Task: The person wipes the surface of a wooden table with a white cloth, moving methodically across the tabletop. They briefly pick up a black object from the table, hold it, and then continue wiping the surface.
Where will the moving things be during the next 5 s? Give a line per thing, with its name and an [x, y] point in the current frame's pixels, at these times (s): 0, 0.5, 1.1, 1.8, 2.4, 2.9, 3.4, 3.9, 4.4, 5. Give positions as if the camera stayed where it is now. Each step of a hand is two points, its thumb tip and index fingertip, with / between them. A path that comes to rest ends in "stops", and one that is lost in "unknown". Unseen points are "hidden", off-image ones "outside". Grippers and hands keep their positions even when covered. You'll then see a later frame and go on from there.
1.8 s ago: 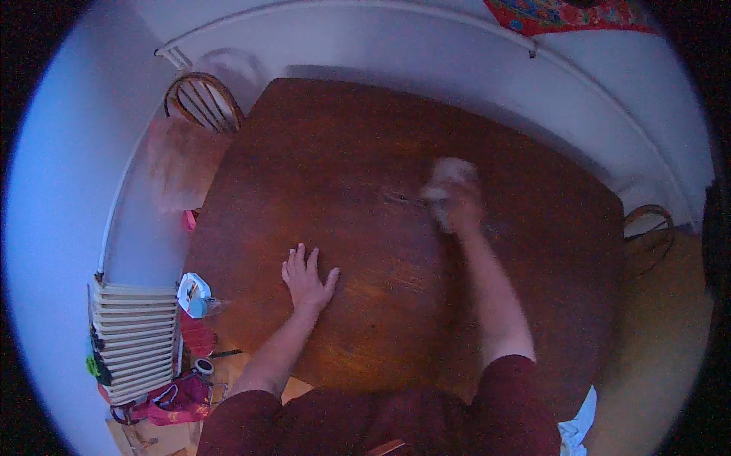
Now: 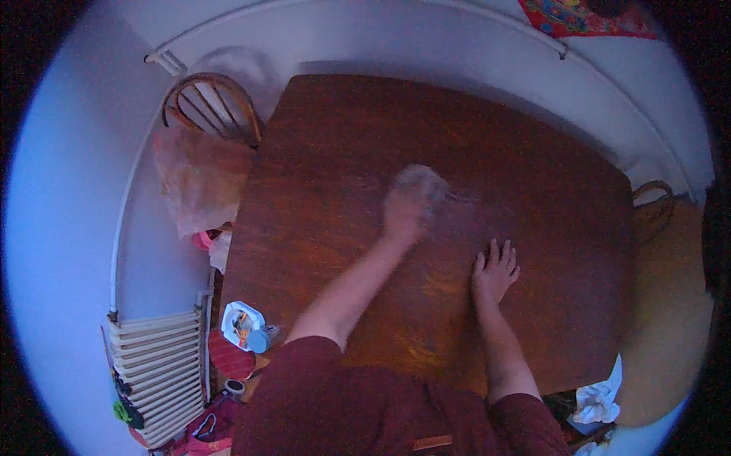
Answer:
white cleaning cloth: [420, 189] [256, 165] [344, 135] [406, 128] [430, 135] [327, 95] [352, 109] [444, 159] [307, 133] [251, 176]
left hand: [430, 222]/[432, 200] [274, 178]/[261, 169] [340, 149]/[338, 139] [403, 138]/[403, 125] [423, 150]/[423, 139] [338, 101]/[330, 100] [341, 116]/[333, 107] [448, 180]/[451, 165] [319, 149]/[312, 142] [263, 186]/[258, 183]
right hand: [482, 256]/[495, 242] [482, 258]/[497, 243] [483, 265]/[498, 250] [472, 265]/[488, 249] [471, 266]/[486, 250] [458, 277]/[474, 260] [460, 278]/[475, 261] [470, 270]/[485, 252] [479, 256]/[493, 240] [489, 236]/[502, 220]

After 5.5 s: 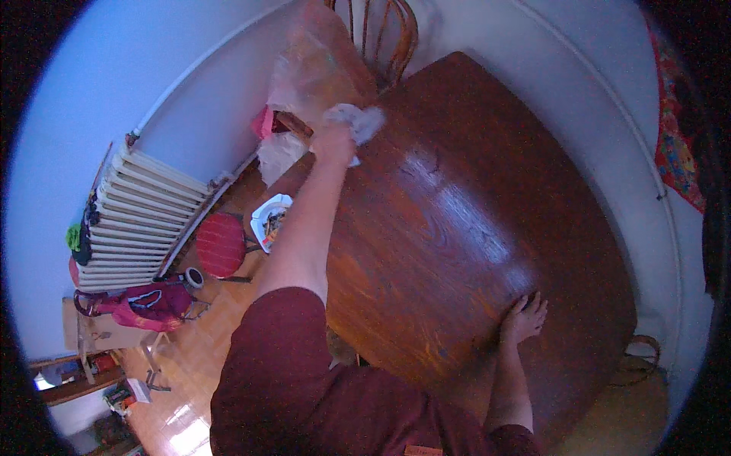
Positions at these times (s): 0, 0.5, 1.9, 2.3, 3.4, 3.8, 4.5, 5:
white cleaning cloth: [354, 125] [425, 186] [431, 345] [434, 357] [345, 307] [412, 368] [458, 402] [412, 371]
left hand: [350, 138]/[346, 134] [412, 214]/[412, 198] [412, 361]/[419, 354] [434, 368]/[435, 347] [288, 398]/[285, 389] [280, 405]/[275, 398] [288, 391]/[285, 385] [290, 405]/[286, 397]
right hand: [525, 297]/[540, 294] [525, 296]/[540, 291] [443, 367]/[451, 352] [422, 380]/[443, 353] [350, 328]/[338, 313] [413, 380]/[408, 368] [456, 418]/[450, 409] [412, 393]/[404, 387]

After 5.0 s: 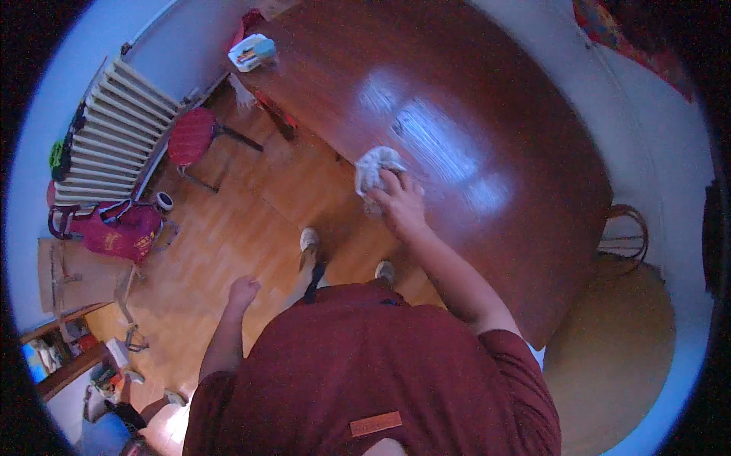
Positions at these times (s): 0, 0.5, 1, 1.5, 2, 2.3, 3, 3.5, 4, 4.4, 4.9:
white cleaning cloth: [377, 172] [502, 301] [482, 280] [511, 311] [537, 340] [496, 290] [506, 308] [531, 339] [521, 324] [493, 302] [496, 304]
left hand: [258, 284]/[255, 278] [333, 294]/[328, 283] [320, 283]/[317, 272] [393, 268]/[398, 257] [382, 265]/[387, 254] [401, 266]/[407, 258] [422, 275]/[429, 268] [465, 307]/[473, 299] [484, 296]/[496, 284] [457, 264]/[484, 252] [448, 260]/[476, 250]
right hand: [383, 206]/[372, 194] [494, 319]/[493, 312] [471, 304]/[474, 297] [504, 315]/[505, 312] [527, 345]/[540, 342] [475, 299]/[484, 289] [488, 311]/[499, 303] [522, 341]/[531, 338] [510, 326]/[523, 324] [477, 298]/[497, 301] [479, 297]/[495, 300]

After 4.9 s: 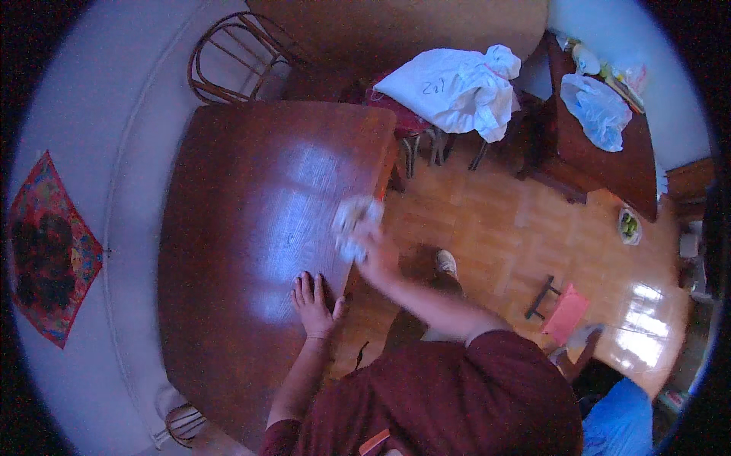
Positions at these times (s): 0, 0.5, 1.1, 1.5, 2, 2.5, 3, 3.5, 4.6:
white cleaning cloth: [358, 226] [373, 175] [366, 202] [383, 141] [334, 214] [339, 233] [348, 193] [333, 242] [331, 241]
black plastic cover: hidden hidden hidden hidden hidden [250, 362] [250, 362] [250, 362] [265, 300]
right hand: [359, 250]/[351, 236] [377, 199]/[371, 181] [375, 221]/[364, 207] [393, 154]/[386, 137] [346, 215]/[330, 198] [352, 255]/[339, 247] [356, 215]/[346, 206] [348, 263]/[333, 255] [350, 260]/[334, 253]

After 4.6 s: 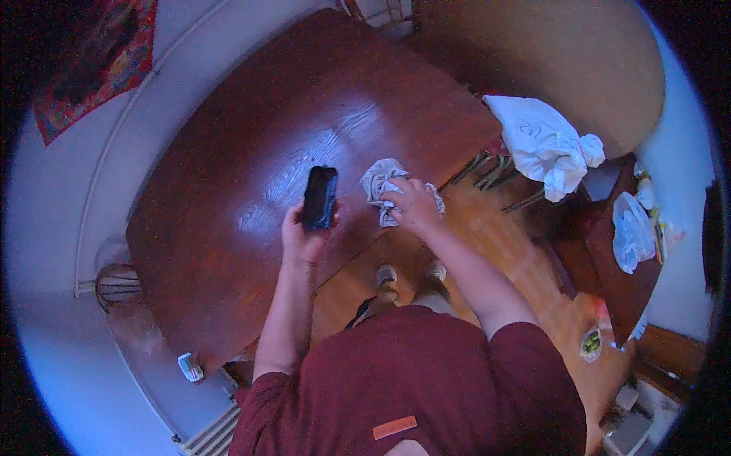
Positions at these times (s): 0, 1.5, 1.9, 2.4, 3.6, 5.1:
white cleaning cloth: [388, 188] [374, 203] [449, 149] [410, 172] [374, 202] [470, 126]
black plastic cover: [320, 198] [341, 227] [349, 217] [340, 235] [331, 249] [344, 216]
left hand: [300, 202]/[321, 191] [315, 222]/[338, 213] [321, 211]/[347, 205] [313, 230]/[336, 221] [306, 239]/[332, 224] [321, 223]/[349, 195]
right hand: [393, 214]/[384, 200] [370, 223]/[376, 207] [447, 173]/[441, 157] [417, 194]/[413, 181] [389, 222]/[375, 209] [466, 149]/[462, 134]

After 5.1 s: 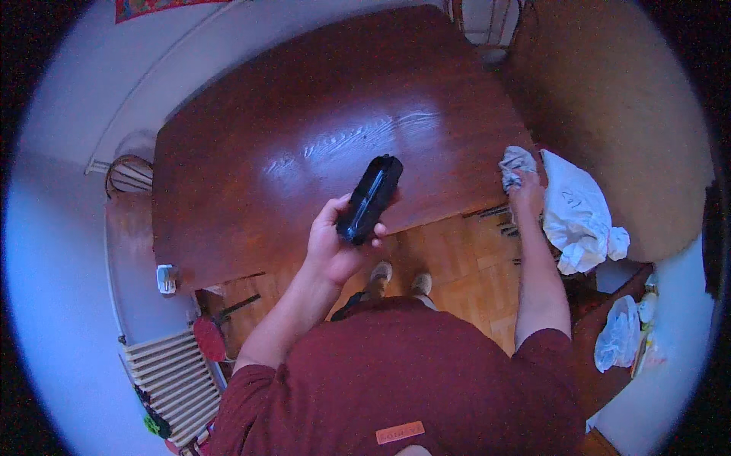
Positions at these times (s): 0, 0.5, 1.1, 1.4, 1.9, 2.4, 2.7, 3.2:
white cleaning cloth: [517, 168] [414, 192] [425, 182] [428, 173] [479, 168] [447, 177] [432, 181] [462, 168]
black plastic cover: [370, 199] [374, 205] [397, 211] [406, 210] [377, 206] [371, 233] [364, 228] [357, 218]
left hand: [346, 197]/[382, 182] [349, 200]/[380, 182] [373, 232]/[400, 187] [386, 235]/[395, 180] [373, 226]/[366, 182] [347, 253]/[373, 188] [340, 251]/[370, 189] [334, 244]/[363, 183]
right hand: [505, 187]/[507, 172] [421, 217]/[411, 204] [421, 216]/[411, 199] [419, 207]/[410, 189] [471, 193]/[470, 174] [450, 201]/[445, 181] [431, 211]/[428, 193] [459, 194]/[455, 178]

